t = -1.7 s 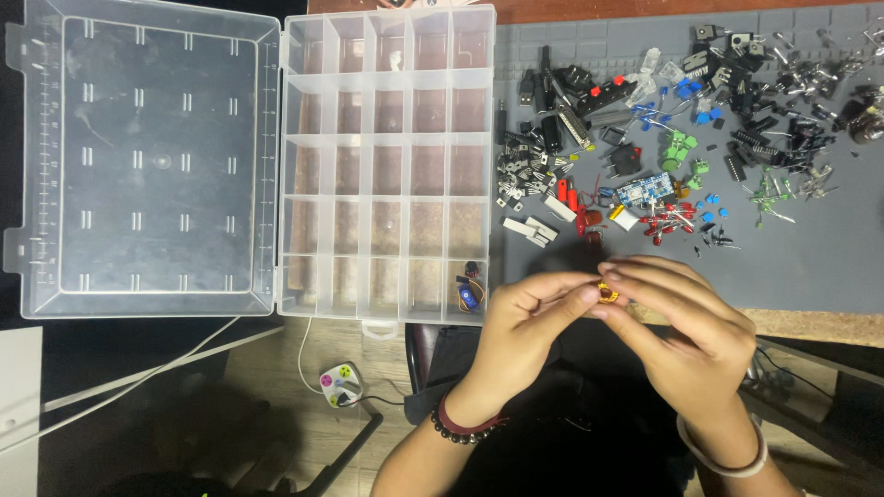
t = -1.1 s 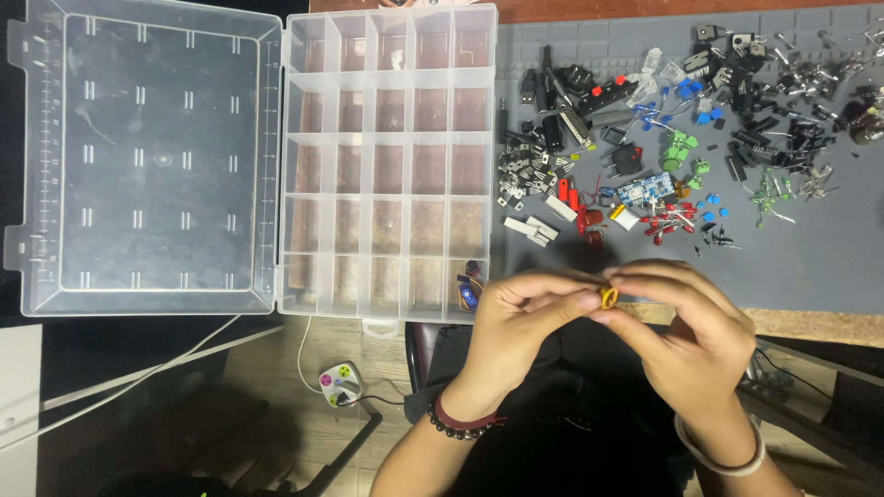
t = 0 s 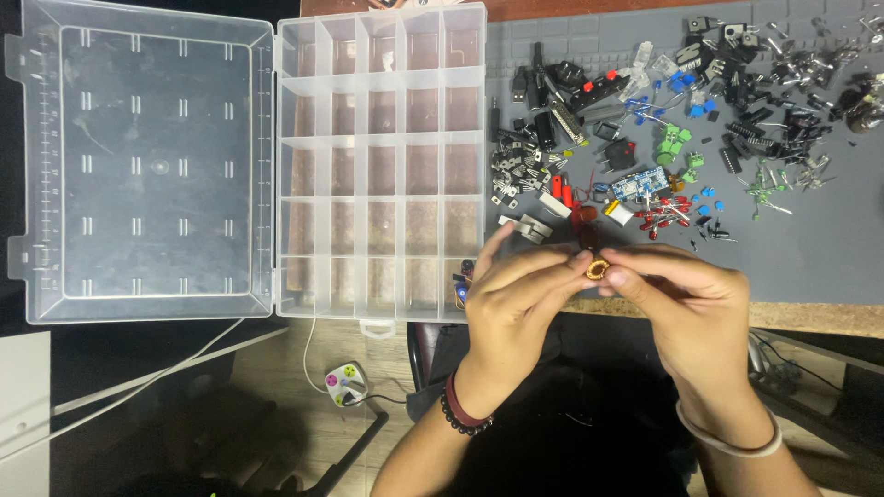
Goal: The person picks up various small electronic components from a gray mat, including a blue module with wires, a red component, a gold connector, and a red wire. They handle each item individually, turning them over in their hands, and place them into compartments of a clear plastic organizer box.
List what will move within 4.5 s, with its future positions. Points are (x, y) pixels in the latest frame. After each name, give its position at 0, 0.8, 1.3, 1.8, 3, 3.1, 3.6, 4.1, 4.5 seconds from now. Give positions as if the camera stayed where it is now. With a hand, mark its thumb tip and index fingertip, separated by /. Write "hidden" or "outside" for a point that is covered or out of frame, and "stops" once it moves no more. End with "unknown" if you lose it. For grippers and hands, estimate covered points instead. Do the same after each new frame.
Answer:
left hand: (579, 278)/(586, 261) (585, 273)/(592, 258) (577, 273)/(587, 255) (573, 266)/(581, 264) (596, 285)/(602, 250) (595, 284)/(603, 249) (590, 289)/(595, 262) (578, 281)/(578, 276) (580, 278)/(583, 260)
right hand: (609, 276)/(612, 255) (609, 275)/(605, 263) (600, 282)/(601, 270) (590, 286)/(593, 262) (605, 274)/(602, 267) (606, 274)/(603, 267) (606, 280)/(606, 253) (589, 292)/(598, 269) (605, 283)/(598, 268)

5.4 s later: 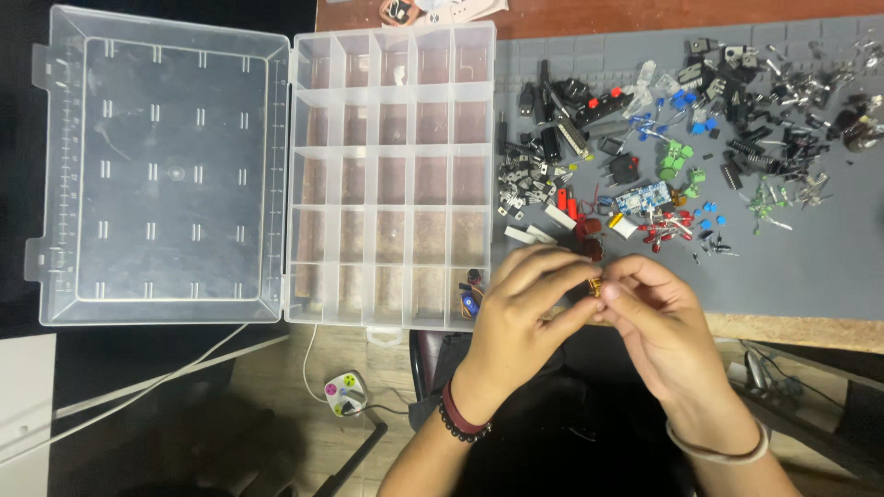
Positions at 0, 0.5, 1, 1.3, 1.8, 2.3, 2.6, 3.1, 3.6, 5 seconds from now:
yellow toroidal inductor with copper winding: (597, 287) (596, 278) (591, 273) (596, 289) (592, 291) (476, 290) (473, 279) (465, 275) hidden (466, 278)
thin red wire: (595, 196) (595, 196) (595, 196) (595, 196) (595, 196) (591, 205) (588, 211) (584, 219) (610, 221) (615, 258)
left hand: (600, 299)/(597, 273) (597, 287)/(598, 267) (588, 282)/(587, 267) (591, 296)/(596, 285) (592, 300)/(595, 274) (476, 301)/(479, 279) (469, 288)/(473, 274) (462, 286)/(459, 274) (518, 276)/(520, 259) (604, 264)/(609, 251)
right hand: (605, 289)/(605, 285) (599, 287)/(607, 264) (587, 284)/(590, 259) (595, 296)/(599, 276) (601, 282)/(589, 294) (583, 228)/(588, 204) (586, 228)/(587, 212) (591, 226)/(587, 220) (622, 214)/(616, 210) (630, 256)/(612, 256)

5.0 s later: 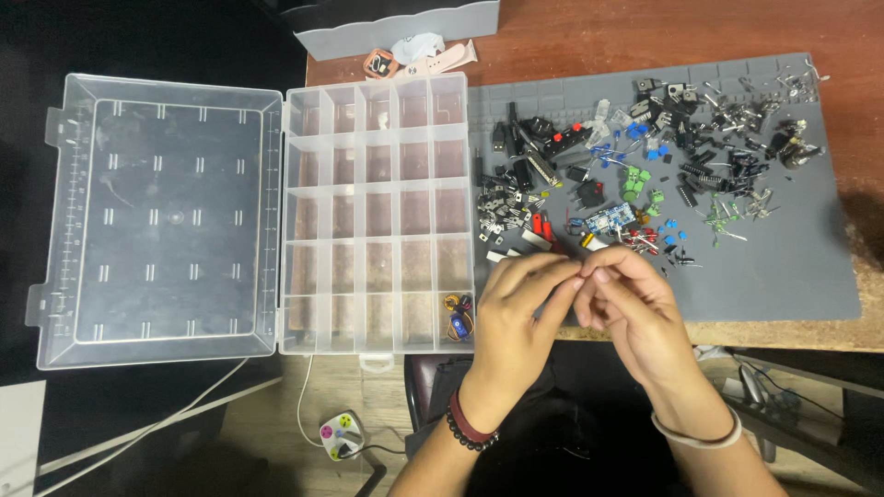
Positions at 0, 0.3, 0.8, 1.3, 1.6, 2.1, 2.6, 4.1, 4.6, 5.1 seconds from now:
thin red wire: (583, 273) (584, 275) (589, 275) (599, 287) (599, 286) (581, 262) (560, 269) (569, 268) (572, 266) (592, 269)
left hand: (574, 279)/(577, 267) (576, 277)/(580, 273) (574, 283)/(572, 285) (584, 295)/(595, 285) (589, 291)/(593, 274) (567, 273)/(579, 250) (550, 275)/(567, 250) (554, 270)/(561, 267) (553, 265)/(558, 269) (571, 262)/(574, 265)
right hand: (600, 272)/(584, 273) (594, 279)/(591, 262) (613, 265)/(603, 264) (614, 287)/(611, 280) (617, 283)/(612, 279) (605, 257)/(591, 269) (575, 272)/(575, 270) (593, 278)/(576, 288) (579, 291)/(607, 251) (621, 265)/(598, 290)

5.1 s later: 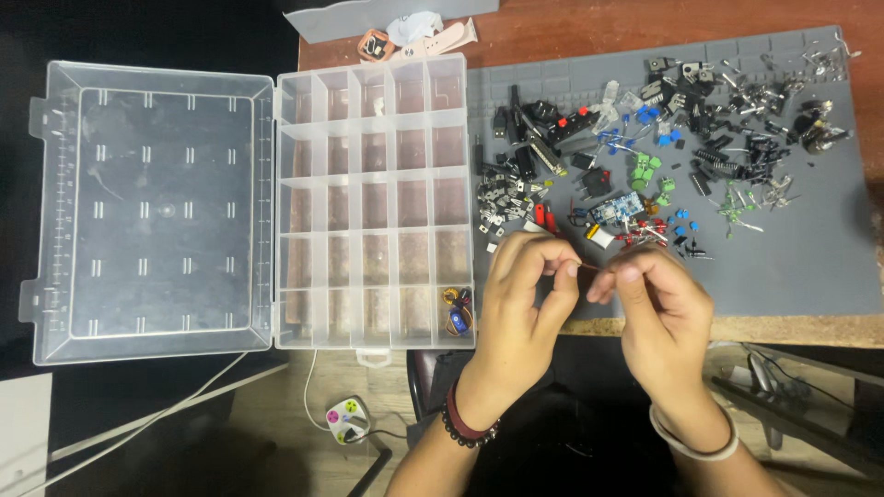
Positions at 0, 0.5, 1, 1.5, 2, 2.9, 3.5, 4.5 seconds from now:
thin red wire: (594, 268) (601, 271) (598, 269) (586, 278) (564, 274) (596, 267) (593, 273) (594, 276)
left hand: (573, 259)/(575, 261) (574, 259)/(576, 262) (570, 268)/(569, 273) (571, 273)/(571, 275) (548, 272)/(553, 277) (577, 278)/(585, 268) (578, 284)/(595, 263) (582, 288)/(585, 278)
right hand: (627, 261)/(602, 286) (604, 278)/(605, 243) (598, 271)/(587, 268) (594, 276)/(595, 266) (608, 249)/(604, 249) (625, 264)/(629, 240) (600, 278)/(600, 268) (603, 279)/(599, 275)

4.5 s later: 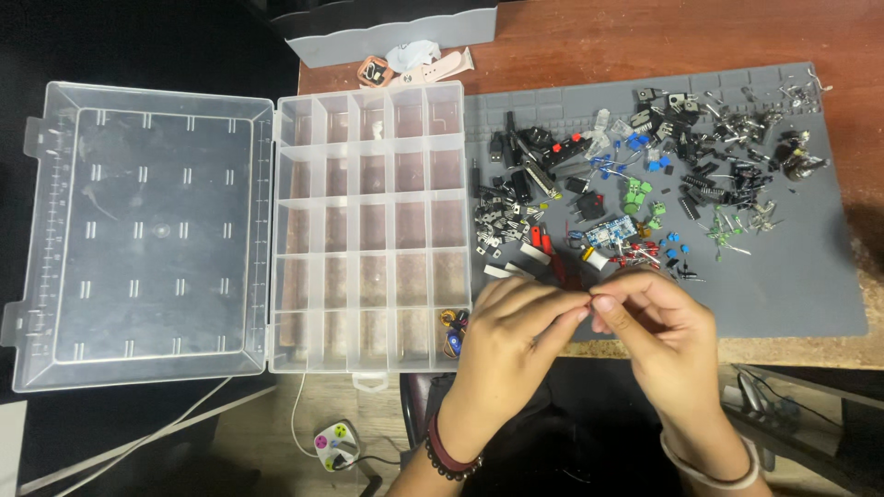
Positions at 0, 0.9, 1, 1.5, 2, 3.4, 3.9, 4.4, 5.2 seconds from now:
thin red wire: (591, 300) (577, 301) (578, 303) (570, 306) (565, 305) (573, 317) (587, 325) (574, 320) (563, 319)
left hand: (580, 312)/(584, 301) (561, 310)/(567, 310) (561, 311)/(565, 311) (574, 319)/(570, 309) (553, 310)/(553, 304) (561, 317)/(565, 316) (557, 324)/(564, 321) (560, 321)/(567, 317) (550, 314)/(558, 308)
right hand: (599, 302)/(595, 298) (592, 298)/(588, 298) (596, 299)/(591, 294) (579, 307)/(579, 305) (576, 312)/(572, 307) (579, 317)/(587, 317) (600, 343)/(594, 323) (582, 317)/(585, 319) (568, 330)/(564, 331)

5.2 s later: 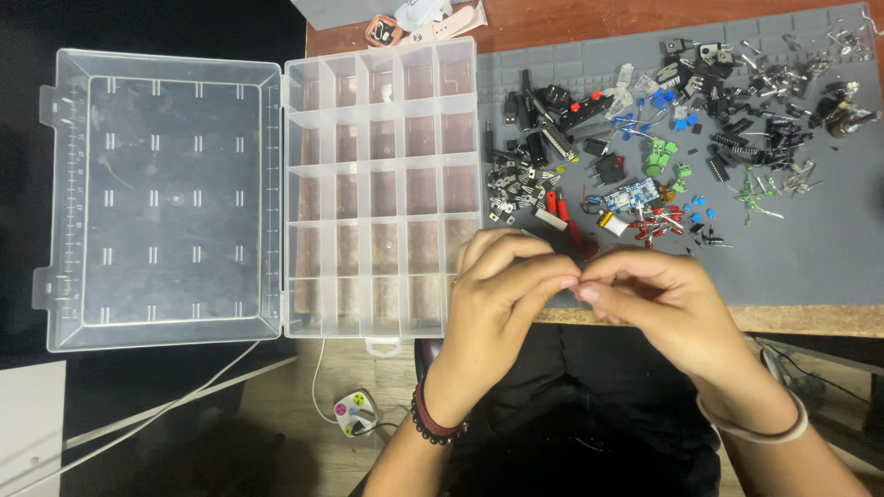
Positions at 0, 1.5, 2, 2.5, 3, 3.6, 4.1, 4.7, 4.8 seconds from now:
thin red wire: (579, 283) (563, 279) (596, 291) (579, 280) (576, 281) (589, 291) (598, 278) (593, 288) (593, 293)
left hand: (565, 276)/(574, 270) (556, 272)/(555, 272) (575, 308)/(578, 321) (558, 278)/(562, 285) (563, 284)/(565, 284) (582, 301)/(589, 306) (586, 293)/(575, 270) (586, 295)/(597, 293) (590, 300)/(589, 311)
right hand: (583, 295)/(580, 297) (566, 290)/(569, 285) (595, 289)/(610, 297) (583, 294)/(598, 290) (589, 293)/(608, 283) (605, 295)/(665, 301) (617, 276)/(683, 282) (607, 290)/(672, 310) (608, 293)/(674, 316)

